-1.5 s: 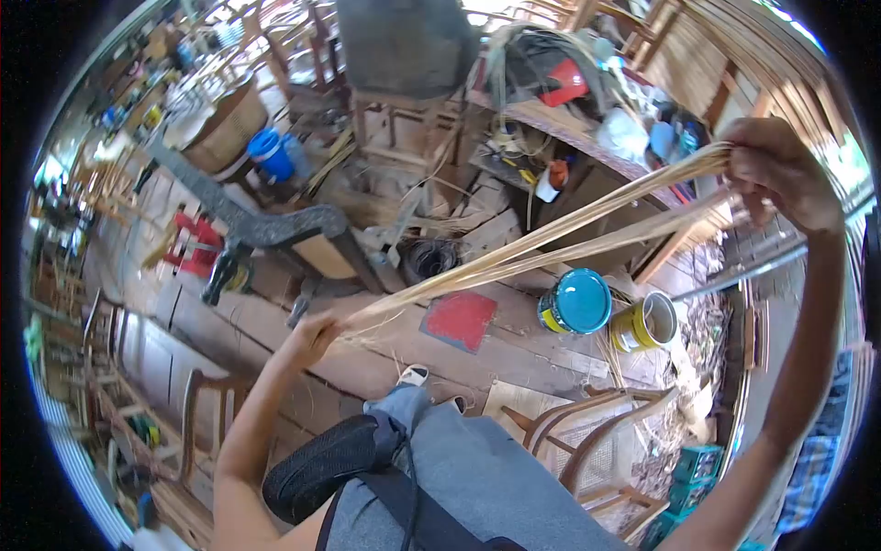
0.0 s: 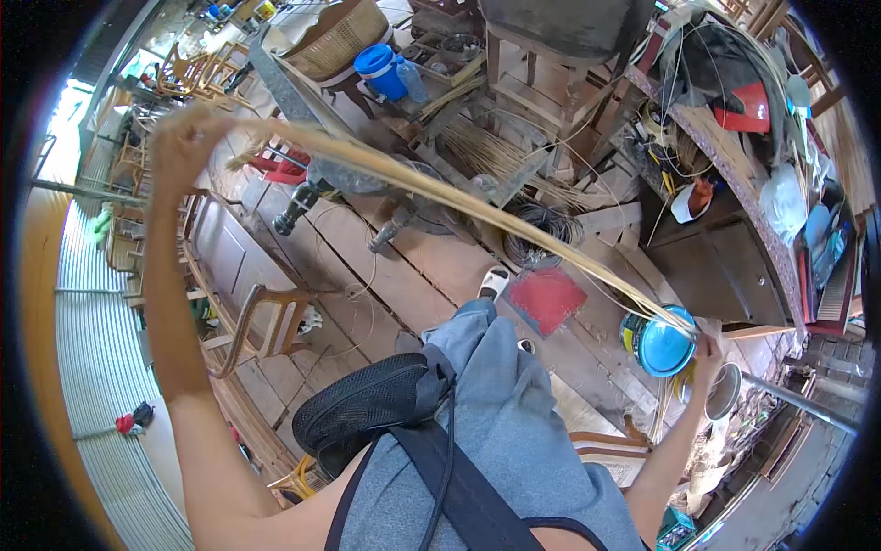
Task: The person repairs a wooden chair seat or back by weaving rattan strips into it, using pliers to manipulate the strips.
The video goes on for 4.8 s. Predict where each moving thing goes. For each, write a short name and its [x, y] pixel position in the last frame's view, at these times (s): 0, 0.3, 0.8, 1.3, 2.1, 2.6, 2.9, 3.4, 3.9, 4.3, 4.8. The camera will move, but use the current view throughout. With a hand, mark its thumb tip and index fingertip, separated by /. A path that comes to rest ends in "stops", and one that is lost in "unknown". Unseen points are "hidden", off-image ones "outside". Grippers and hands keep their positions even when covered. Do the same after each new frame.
bundle of long rattan strips: [468, 204] [489, 107] [524, 118] [515, 131] [533, 151] stops
left hand: [228, 122]/[210, 126] outside [474, 98]/[487, 86] [440, 175]/[448, 171] [491, 232]/[496, 230] [534, 292]/[533, 288] [565, 273]/[560, 271] [681, 382]/[677, 376] [667, 445]/[663, 432] [679, 433]/[672, 427] [684, 423]/[674, 423]
right hand: [704, 337]/[701, 333] [652, 280]/[649, 278] [621, 185]/[620, 187] [616, 213]/[615, 217] [448, 415]/[448, 411] [483, 456]/[484, 450] [475, 448]/[476, 444] [517, 423]/[518, 417] [579, 456]/[581, 451] [637, 417]/[628, 415] [647, 408]/[642, 405]

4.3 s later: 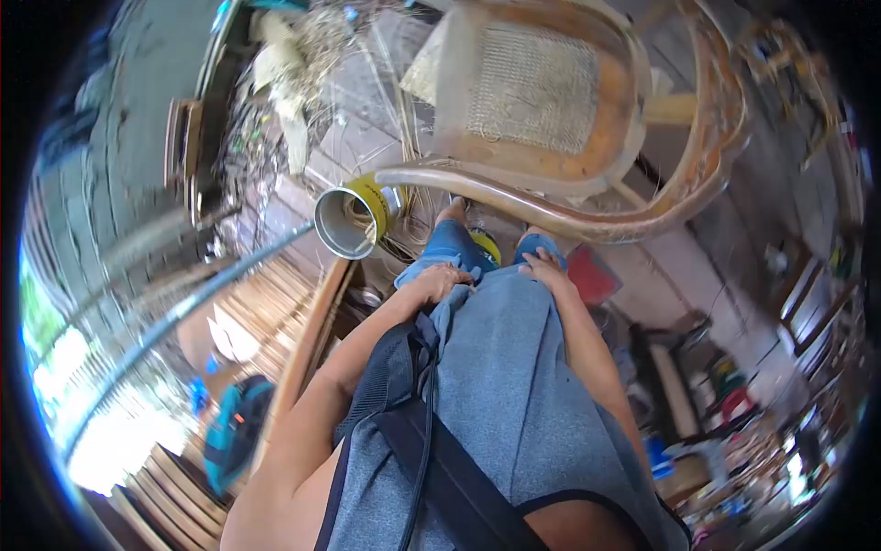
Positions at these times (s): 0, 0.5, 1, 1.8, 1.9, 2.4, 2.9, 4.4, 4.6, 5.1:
single rattan strip: hidden hidden hidden hidden hidden hidden hidden [411, 196] [397, 236] [458, 276]
left hand: [465, 292]/[470, 282] [435, 264]/[444, 247] [450, 218]/[453, 205] [451, 239]/[450, 232] [447, 248]/[447, 242] [445, 245]/[449, 237] [433, 228]/[429, 225] [415, 214]/[418, 214] [400, 248]/[403, 249] [351, 257]/[350, 252]
right hand: [519, 271]/[522, 255] [505, 279]/[506, 269] [540, 256]/[539, 249] [521, 277]/[527, 270] [507, 281]/[513, 275] [500, 278]/[504, 275] [502, 263]/[506, 259] [495, 263]/[500, 258] [450, 256]/[453, 249] [647, 431]/[649, 428]

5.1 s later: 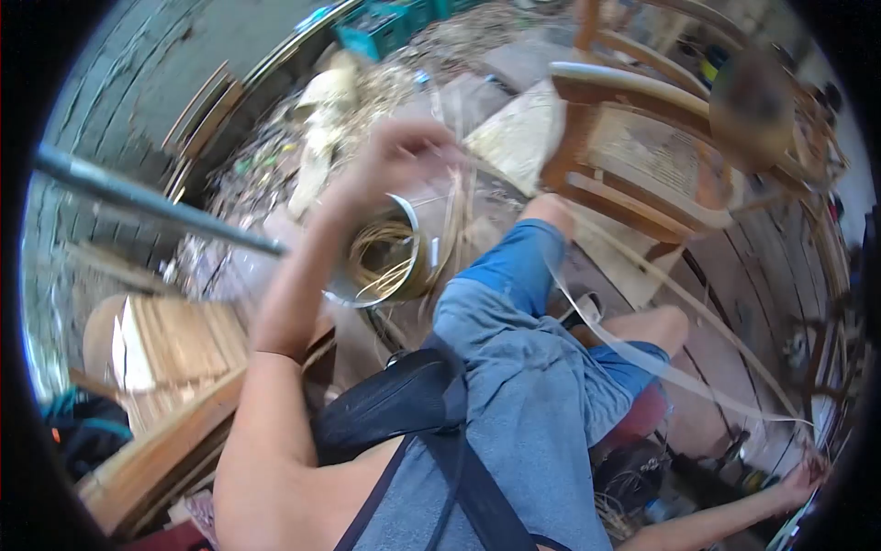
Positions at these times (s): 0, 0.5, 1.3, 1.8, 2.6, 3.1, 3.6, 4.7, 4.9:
single rattan strip: [647, 269] [685, 386] [708, 368] [741, 434] [653, 432] [680, 384] [702, 371] [699, 352] [698, 360]
yellow-handled pliers: hidden hidden outside outside outside outside outside [623, 418] [676, 422]
left hand: [453, 163]/[457, 150] [802, 186]/[799, 165] [435, 140]/[430, 139] [720, 426]/[716, 420] [651, 422]/[644, 424] [668, 383]/[666, 384] [686, 369]/[684, 368] [679, 350]/[666, 351] [676, 356]/[666, 355]

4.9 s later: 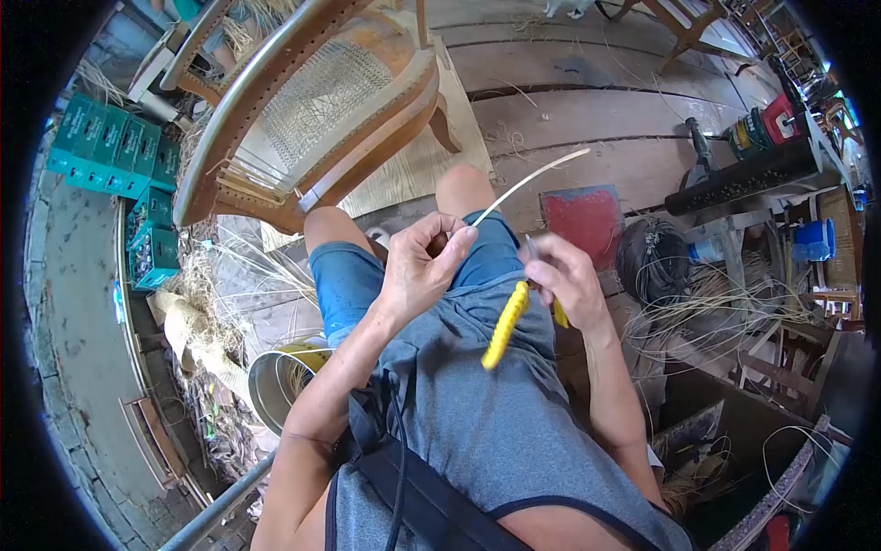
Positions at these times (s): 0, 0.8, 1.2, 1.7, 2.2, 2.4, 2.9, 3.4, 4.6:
single rattan strip: [498, 201] [496, 178] [496, 158] [438, 206] [492, 186] [483, 179] [498, 171] [508, 178] [522, 181]
yellow-handled pliers: [526, 292] [451, 223] [465, 189] [588, 104] [584, 118] [593, 161] [468, 246] [481, 218] [494, 244]
left hand: [468, 233]/[465, 241] [442, 209]/[446, 212] [427, 210]/[430, 206] [380, 235]/[383, 237] [413, 233]/[417, 244] [430, 221]/[434, 236] [455, 231]/[458, 240] [419, 246]/[420, 250] [469, 220]/[468, 231]
right hand: [533, 264]/[527, 261] [454, 208]/[455, 207] [480, 183]/[479, 175] [627, 123]/[630, 127] [615, 104]/[600, 114] [600, 146]/[586, 146] [470, 226]/[459, 224] [486, 203]/[476, 201] [501, 210]/[479, 213]

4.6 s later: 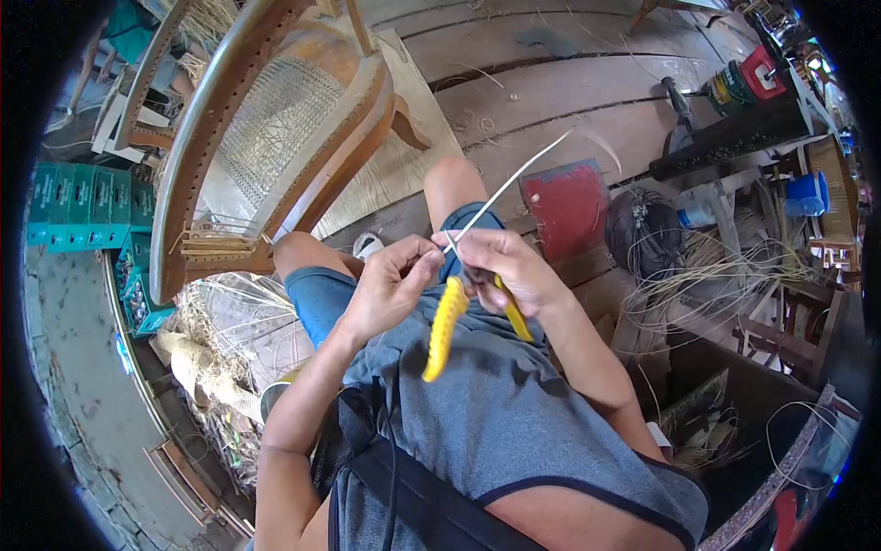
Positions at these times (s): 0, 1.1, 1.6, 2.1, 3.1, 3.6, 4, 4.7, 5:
single rattan strip: [489, 205] [466, 195] [464, 221] [440, 238] [471, 213] [462, 218] [455, 222] [458, 252] [467, 260]
yellow-handled pliers: [465, 285] [580, 161] [528, 199] [430, 298] [464, 283] [462, 308] [435, 303] [514, 229] [573, 200]
left hand: [436, 258]/[438, 267] [380, 286]/[384, 290] [401, 288]/[403, 297] [405, 283]/[407, 284] [438, 259]/[442, 267] [420, 272]/[426, 280] [415, 287]/[420, 290] [378, 334]/[378, 334] [374, 333]/[374, 335]
right hand: [468, 247]/[446, 248] [590, 132]/[570, 135] [526, 173]/[505, 164] [426, 271]/[418, 276] [459, 242]/[437, 249] [450, 266]/[430, 262] [430, 279]/[422, 278] [519, 201]/[506, 203] [593, 171]/[574, 169]

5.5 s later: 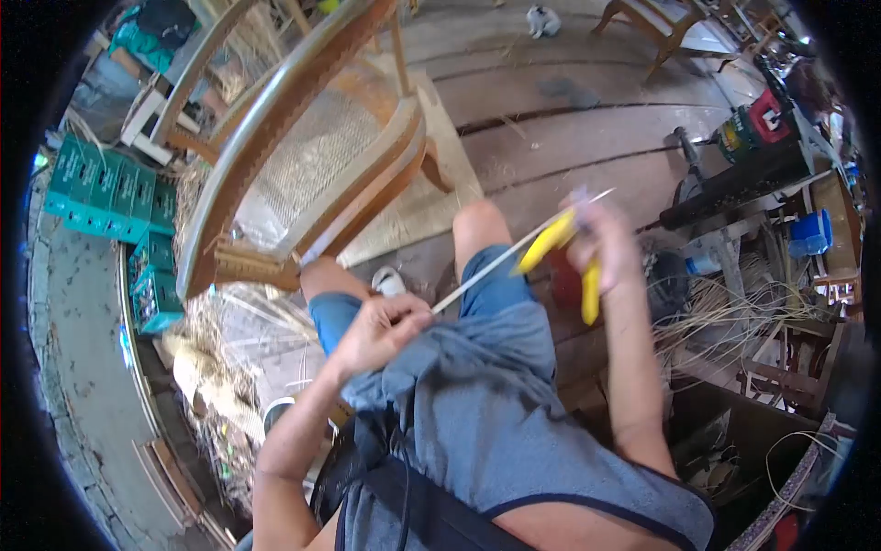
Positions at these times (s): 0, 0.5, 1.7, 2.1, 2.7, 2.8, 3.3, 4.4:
single rattan strip: [498, 260] [480, 265] [487, 278] [539, 255] [502, 263] [501, 268] [487, 295] [479, 286]
yellow-handled pliers: [574, 233] [475, 313] [585, 229] [515, 332] [477, 337] [477, 333] [575, 260] [478, 329]
left hand: [428, 318]/[428, 325] [433, 315]/[435, 321] [383, 354]/[388, 357] [485, 298]/[485, 306] [453, 314]/[456, 313] [449, 315]/[450, 317] [401, 350]/[405, 351] [430, 329]/[431, 327]
right hand: [585, 202]/[572, 207] [472, 287]/[461, 288] [585, 215]/[570, 213] [509, 286]/[488, 289] [469, 305]/[465, 308] [470, 304]/[467, 305] [577, 230]/[570, 231] [469, 297]/[468, 304]

